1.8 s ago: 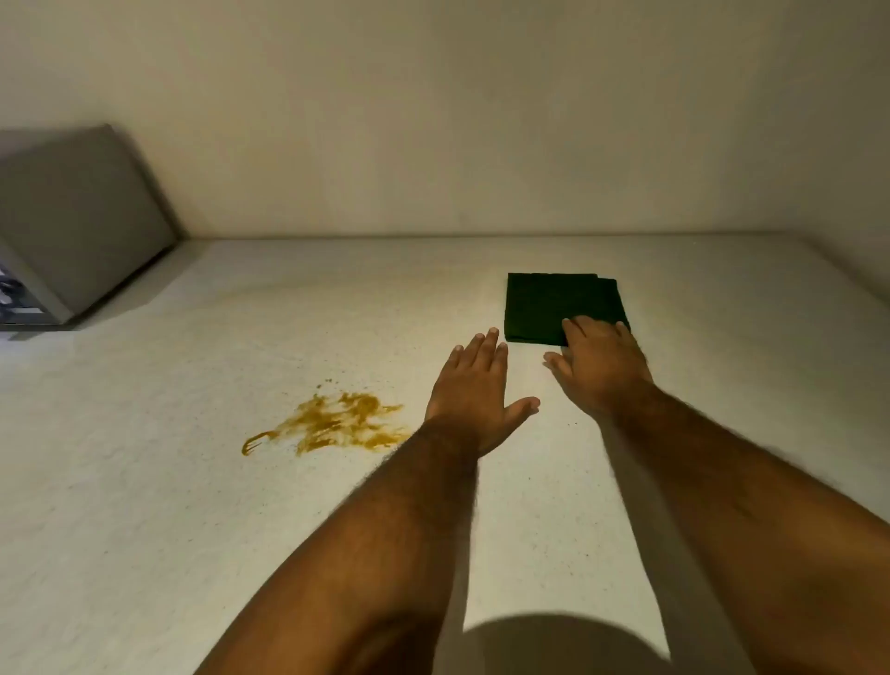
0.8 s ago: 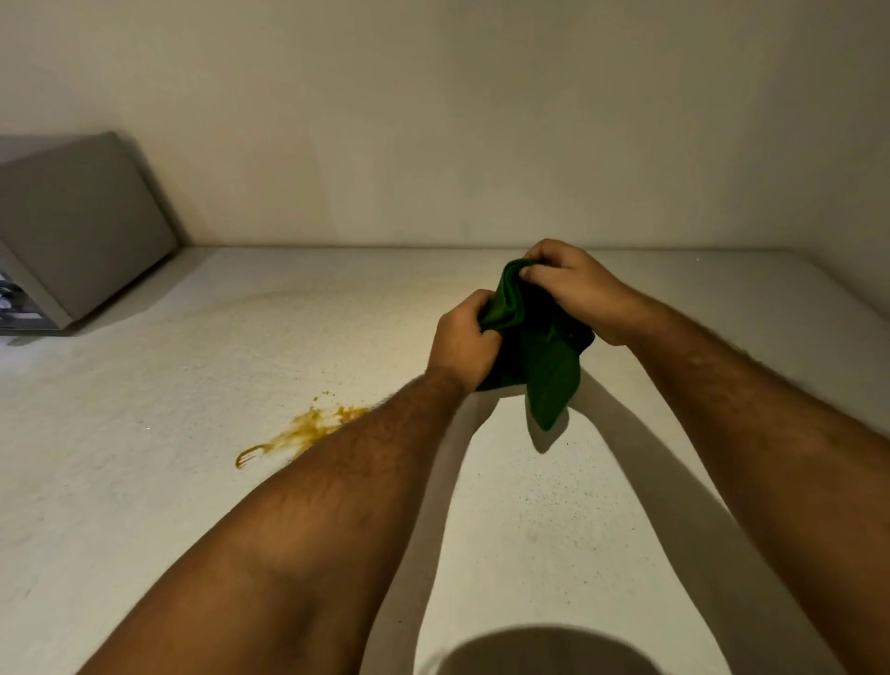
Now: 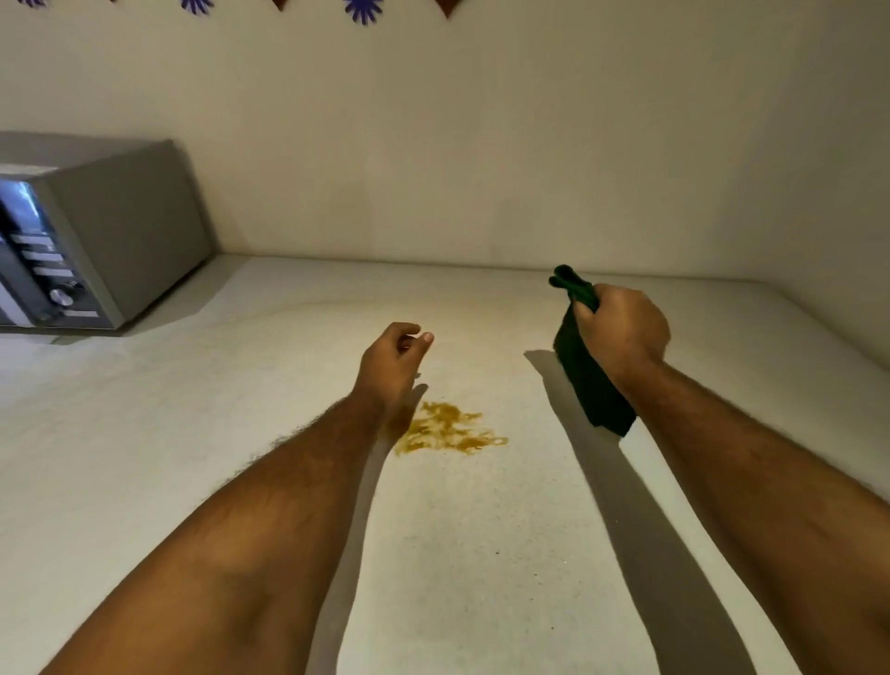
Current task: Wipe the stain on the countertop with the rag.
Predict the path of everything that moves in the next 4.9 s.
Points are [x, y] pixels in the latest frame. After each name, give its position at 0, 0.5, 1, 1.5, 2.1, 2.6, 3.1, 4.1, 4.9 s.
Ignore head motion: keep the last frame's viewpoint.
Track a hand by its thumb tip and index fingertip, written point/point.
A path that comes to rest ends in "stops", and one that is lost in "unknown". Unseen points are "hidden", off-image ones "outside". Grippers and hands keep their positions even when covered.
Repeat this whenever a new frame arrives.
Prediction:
green rag: [590, 359] [525, 366] [463, 460] [424, 413] [378, 435] [470, 427] [496, 491] [497, 437] [454, 420]
left hand: [427, 334]/[423, 332] [336, 384]/[332, 367] [331, 390]/[330, 374] [317, 385]/[317, 377] [311, 380]/[316, 372] [307, 377]/[316, 371] [334, 398]/[335, 380] [310, 385]/[328, 374] [308, 369]/[316, 370]
right hand: [580, 300]/[587, 314] [516, 356]/[527, 402] [460, 423]/[484, 417] [399, 421]/[419, 391] [334, 430]/[368, 392] [427, 413]/[460, 383] [467, 480]/[486, 429] [443, 423]/[470, 389] [401, 408]/[431, 377]

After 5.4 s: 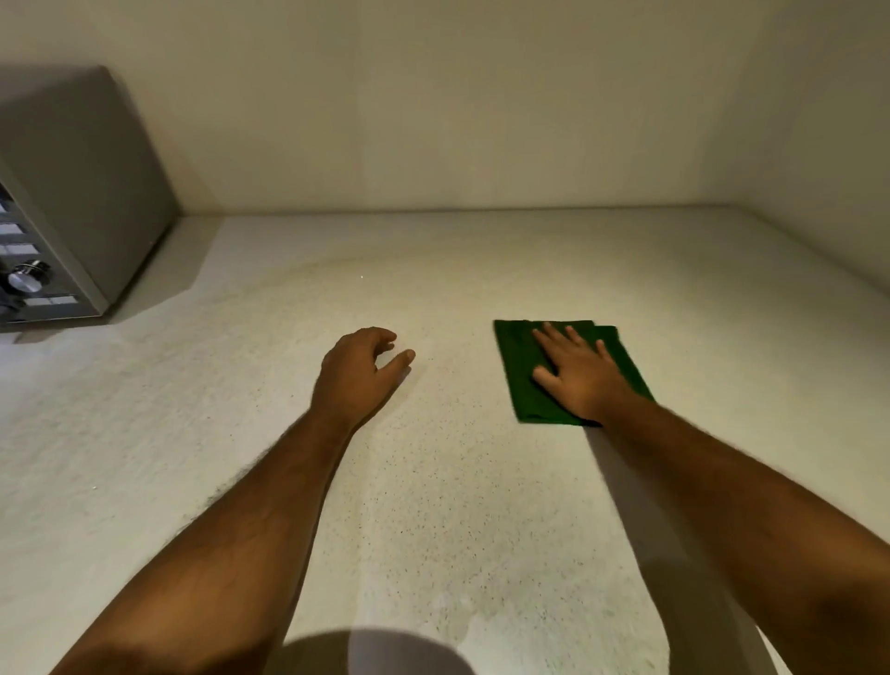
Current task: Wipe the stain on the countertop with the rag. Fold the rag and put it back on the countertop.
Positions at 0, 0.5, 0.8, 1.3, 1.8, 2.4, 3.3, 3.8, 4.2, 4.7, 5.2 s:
green rag: [572, 373] [523, 393] [573, 402] [641, 391] [647, 391] [660, 247] [650, 269] [632, 271] stops
left hand: [413, 353]/[395, 337] [482, 354]/[475, 344] [549, 359]/[544, 344] [608, 354]/[601, 330] [602, 347]/[599, 329] [618, 237]/[615, 196] [633, 270]/[610, 282] [599, 255]/[588, 246] [604, 271]/[588, 237] [619, 281]/[600, 261] [626, 283]/[604, 279]
right hand: [533, 366]/[537, 328] [470, 388]/[479, 346] [531, 401]/[533, 354] [631, 358]/[617, 343] [658, 348]/[654, 344] [687, 243]/[694, 217] [664, 258]/[663, 268] [645, 281]/[642, 254] [650, 271]/[649, 259] [648, 275]/[650, 282] [645, 271]/[653, 280]

